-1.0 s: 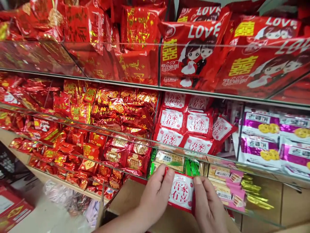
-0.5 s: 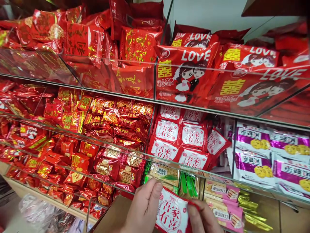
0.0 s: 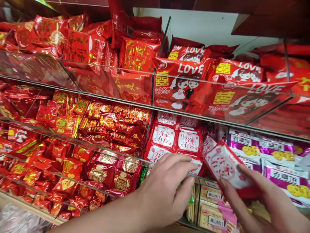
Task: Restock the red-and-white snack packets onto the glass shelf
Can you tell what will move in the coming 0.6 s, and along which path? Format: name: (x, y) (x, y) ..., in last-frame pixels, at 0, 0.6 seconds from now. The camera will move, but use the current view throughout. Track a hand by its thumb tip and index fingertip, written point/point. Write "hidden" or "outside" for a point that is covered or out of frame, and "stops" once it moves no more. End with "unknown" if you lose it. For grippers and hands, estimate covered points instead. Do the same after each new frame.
red-and-white snack packet: (227, 168) (214, 150)
left hand: (192, 181)/(200, 167) (222, 173)/(223, 141)
right hand: (227, 182)/(237, 160) (220, 176)/(228, 151)

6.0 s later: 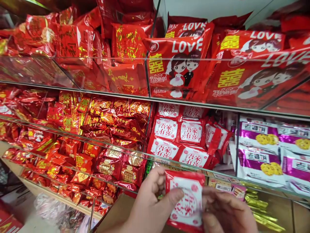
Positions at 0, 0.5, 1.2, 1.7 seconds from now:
red-and-white snack packet: (186, 200) (179, 184) (195, 122) (192, 120)
left hand: (186, 191)/(178, 181) (174, 180)/(159, 171) (187, 134)/(184, 116) (186, 126)/(183, 119)

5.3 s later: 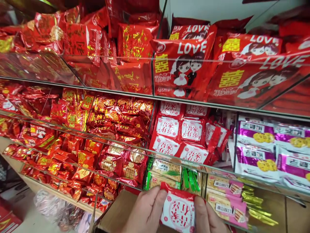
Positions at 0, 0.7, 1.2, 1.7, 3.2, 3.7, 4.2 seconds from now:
red-and-white snack packet: (178, 211) (177, 191) (193, 130) (193, 131) (194, 133) stops
left hand: (162, 189)/(168, 203) (172, 181)/(164, 174) (175, 161)/(185, 143) (189, 147)/(187, 135) outside/(134, 230) unknown

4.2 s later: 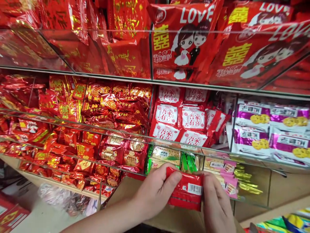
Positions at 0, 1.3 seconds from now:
red-and-white snack packet: (186, 190) (212, 147)
left hand: (179, 170)/(179, 181) (171, 170)/(171, 144)
right hand: (204, 173)/(196, 179) (214, 169)/(210, 157)

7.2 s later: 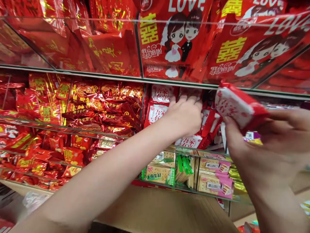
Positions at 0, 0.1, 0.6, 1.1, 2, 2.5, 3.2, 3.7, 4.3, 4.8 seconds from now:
red-and-white snack packet: (238, 108) (225, 105) (216, 104) (214, 105) (221, 101) hidden hidden hidden (215, 114) (213, 118)
left hand: (198, 113)/(200, 102) (202, 113)/(201, 101) (202, 112)/(206, 100) (201, 118)/(208, 102) (216, 96)/(214, 102) (218, 98)/(215, 101) (209, 98)/(205, 99) (203, 111)/(199, 108) (204, 108)/(207, 101) (205, 112)/(211, 100)
right hand: (225, 123)/(246, 113) (220, 121)/(238, 113) (211, 107)/(227, 106) (216, 107)/(221, 112) (212, 129)/(213, 105) (203, 126)/(209, 108) (204, 130)/(213, 107) (207, 134)/(216, 108) (210, 133)/(214, 115) (218, 122)/(221, 126)

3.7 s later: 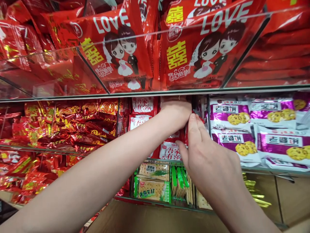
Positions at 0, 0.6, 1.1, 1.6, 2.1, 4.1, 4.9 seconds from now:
red-and-white snack packet: hidden (192, 121) (193, 126) (197, 123) (190, 108) hidden hidden
left hand: (186, 117)/(184, 114) (182, 116)/(187, 107) (180, 122)/(187, 107) (185, 112)/(187, 107) (179, 113)/(180, 107) unknown
right hand: (191, 144)/(194, 115) (190, 144)/(190, 124) (198, 131)/(202, 135) (202, 130)/(203, 123) (196, 118)/(195, 112) (176, 141)/(183, 116) (177, 145)/(186, 121)

